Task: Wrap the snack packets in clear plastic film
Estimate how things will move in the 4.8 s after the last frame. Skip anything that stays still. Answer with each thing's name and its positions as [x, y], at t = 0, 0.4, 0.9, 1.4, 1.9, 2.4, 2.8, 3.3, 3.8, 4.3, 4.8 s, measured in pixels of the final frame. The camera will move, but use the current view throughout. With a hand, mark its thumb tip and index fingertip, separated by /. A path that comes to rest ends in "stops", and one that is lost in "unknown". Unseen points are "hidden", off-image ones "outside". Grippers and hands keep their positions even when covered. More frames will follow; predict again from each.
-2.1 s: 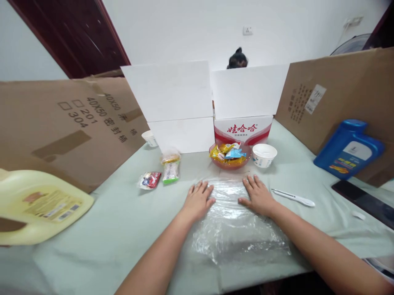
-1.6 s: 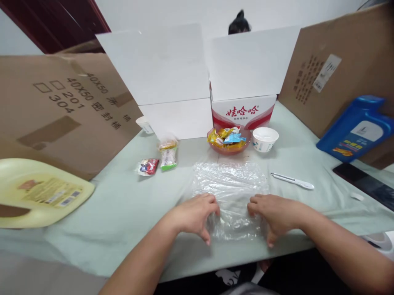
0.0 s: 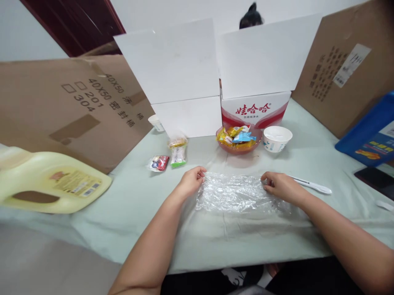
left hand: [203, 180]/[206, 173] [206, 184]/[204, 181] [202, 185]/[201, 183] [200, 186]/[208, 183] [205, 185]/[206, 184] [203, 175]/[203, 175] [217, 188]/[216, 187] [219, 186]/[214, 180] [206, 177]/[206, 174] [208, 178]/[213, 178] [223, 206]/[228, 187]
right hand: [268, 186]/[262, 182] [267, 186]/[262, 183] [244, 203]/[236, 191] [241, 211]/[232, 191] stops

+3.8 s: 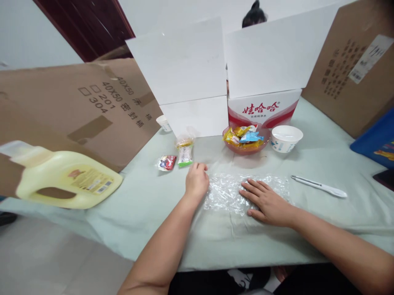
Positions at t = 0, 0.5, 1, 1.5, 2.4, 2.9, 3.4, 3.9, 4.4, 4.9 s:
clear plastic film sheet: [241, 194] [243, 194] [243, 194] [248, 190] [244, 187] [247, 184] [246, 183] [263, 203] [260, 197] [255, 196]
left hand: [213, 177]/[213, 174] [215, 178]/[220, 178] [230, 207]/[235, 188] [226, 209]/[226, 191] [214, 183]/[212, 183] [215, 176]/[217, 177] [225, 188]/[225, 181] [258, 238]/[270, 230] [259, 225]/[259, 220] [251, 214]/[254, 211]
right hand: [247, 212]/[239, 192] [248, 212]/[239, 192] [248, 213]/[239, 191] [275, 195]/[270, 179] [280, 182]/[277, 182] [277, 180]/[273, 180] [280, 193]/[275, 192] [272, 196]/[269, 198] [251, 183]/[253, 182] [259, 177]/[259, 174]

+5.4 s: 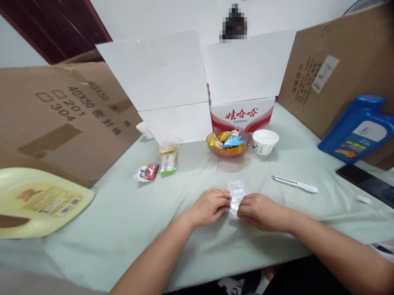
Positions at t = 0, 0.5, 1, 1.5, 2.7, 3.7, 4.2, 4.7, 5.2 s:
clear plastic film sheet: [236, 197] [236, 193] [231, 193] [240, 172] hidden hidden hidden hidden hidden
clear plastic film sheet: [169, 161] [169, 161] [169, 161] [188, 166] [231, 188] [229, 183] [235, 185] [237, 208] [237, 214]
green-edged snack packet: [169, 164] [169, 164] [169, 164] [188, 167] [232, 189] [231, 186] [233, 187] [231, 188] [234, 185]
white utility knife: [295, 184] [295, 184] [295, 184] [295, 184] [245, 187] [293, 179] stops
left hand: [227, 209]/[233, 209] [229, 205]/[236, 196] [211, 185]/[214, 183] [193, 177]/[192, 175] [222, 192]/[223, 178] [202, 174]/[196, 173] [217, 193]/[220, 186] [221, 213]/[223, 210] [221, 215]/[219, 175]

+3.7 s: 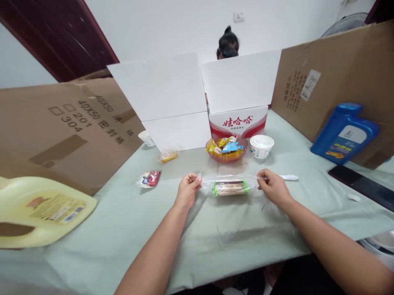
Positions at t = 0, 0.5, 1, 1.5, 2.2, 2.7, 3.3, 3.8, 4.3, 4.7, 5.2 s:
clear plastic film sheet: [228, 185] [233, 187] [235, 207] [236, 215] [238, 213] [232, 210] [229, 184] [239, 206] [236, 201] [232, 198] [243, 197]
green-edged snack packet: [230, 188] [232, 189] [229, 190] [233, 188] [234, 144] stops
left hand: [203, 178]/[197, 178] [217, 195]/[220, 189] [221, 215]/[223, 212] [221, 218]/[219, 179] [221, 220]/[220, 189] [205, 190]/[202, 181] [207, 225]/[215, 200] [209, 224]/[207, 218] [210, 213]/[206, 209] [199, 191]/[200, 190] [230, 228]/[233, 197]
right hand: [259, 179]/[257, 179] [253, 182]/[252, 172] [250, 204]/[247, 201] [244, 191]/[239, 184] [241, 156]/[243, 150] [239, 199]/[240, 178] [259, 223]/[245, 197] [273, 216]/[271, 221] [262, 185]/[261, 186] [255, 183]/[253, 184] [265, 178]/[261, 177]

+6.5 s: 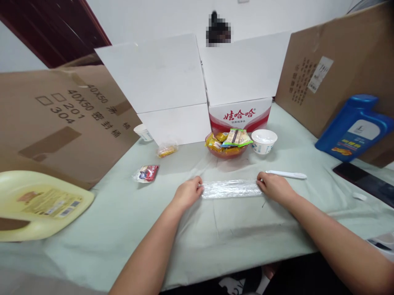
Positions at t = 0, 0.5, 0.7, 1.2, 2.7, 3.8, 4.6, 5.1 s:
clear plastic film sheet: [230, 189] [236, 188] [240, 195] [246, 198] [241, 195] [266, 127] hidden hidden
clear plastic film sheet: [167, 149] [167, 149] [167, 149] [167, 149] [167, 149] [167, 149] [178, 150] [184, 151]
yellow snack packet: [167, 152] [167, 152] [167, 152] [167, 152] [167, 152] [167, 152] [178, 152] [184, 152]
left hand: [200, 187]/[201, 185] [215, 192]/[216, 186] [223, 200]/[225, 189] [242, 234]/[255, 217] [232, 211]/[242, 207] [229, 200]/[232, 202] [182, 153]/[178, 142] [183, 152]/[181, 155]
right hand: [260, 180]/[259, 182] [261, 184]/[262, 186] [263, 195]/[255, 189] [256, 175]/[242, 177] [243, 187]/[241, 189] [266, 136]/[261, 133] unknown

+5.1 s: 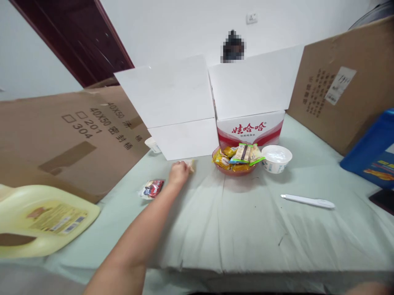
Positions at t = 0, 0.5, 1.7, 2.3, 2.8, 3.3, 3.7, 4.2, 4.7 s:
clear plastic film sheet: [191, 166] [238, 209] [246, 210] [254, 228] [253, 222] [251, 230] [254, 243] [244, 239] [249, 243]
yellow snack packet: [191, 167] [241, 211] [240, 210] [244, 217] [246, 210] [242, 230] [242, 243] [240, 255] [232, 159]
white utility knife: [308, 201] [308, 201] [279, 199] [293, 202] stops
left hand: [189, 167]/[187, 169] [241, 210]/[241, 208] [233, 215]/[229, 198] [198, 207]/[194, 205] [239, 236]/[247, 230] [228, 229]/[228, 214] [225, 240]/[226, 243] [231, 259]/[225, 256] [228, 241]/[221, 210]

